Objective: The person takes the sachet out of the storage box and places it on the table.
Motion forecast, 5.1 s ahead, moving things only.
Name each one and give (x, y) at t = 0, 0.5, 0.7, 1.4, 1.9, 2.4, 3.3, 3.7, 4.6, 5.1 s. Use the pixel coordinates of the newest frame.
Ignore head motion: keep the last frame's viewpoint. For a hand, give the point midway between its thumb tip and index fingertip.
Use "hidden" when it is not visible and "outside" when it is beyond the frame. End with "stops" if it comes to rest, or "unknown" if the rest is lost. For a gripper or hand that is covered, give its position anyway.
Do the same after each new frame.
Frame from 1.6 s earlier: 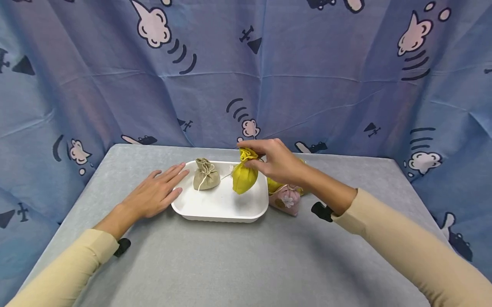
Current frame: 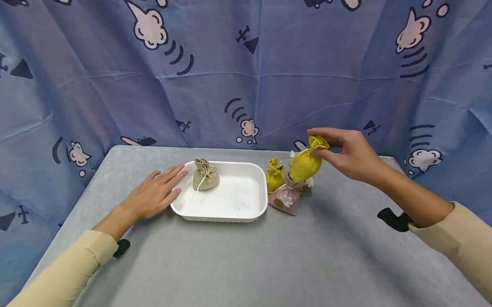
yellow drawstring sachet: (307, 161) (321, 172) (321, 182) (313, 197) (311, 195) stops
right hand: (318, 144) (333, 155) (332, 165) (324, 183) (320, 183) (311, 177) (269, 166) (252, 165) (219, 165) (209, 166)

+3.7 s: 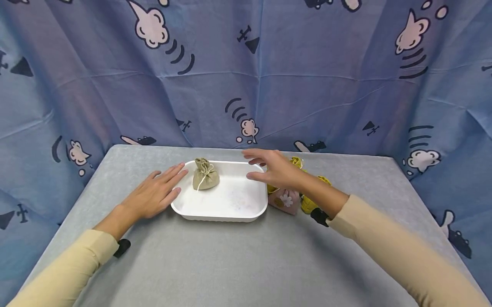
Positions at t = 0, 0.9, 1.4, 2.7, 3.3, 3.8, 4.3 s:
beige drawstring sachet: (205, 177) (205, 177) (205, 177) (204, 178) (208, 183) (212, 175) (226, 171)
right hand: (252, 165) (220, 164) (209, 165) (209, 173) (211, 171) (214, 163) (229, 160)

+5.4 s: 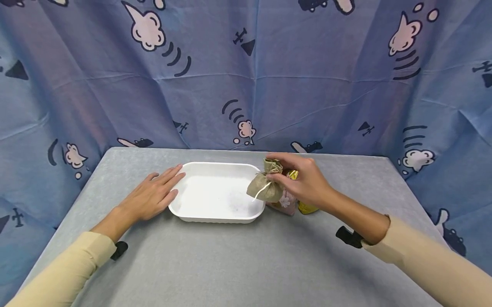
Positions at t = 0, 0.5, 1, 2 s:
beige drawstring sachet: (266, 184) (281, 199) (282, 216) (284, 219)
right hand: (274, 169) (290, 184) (291, 201) (298, 199)

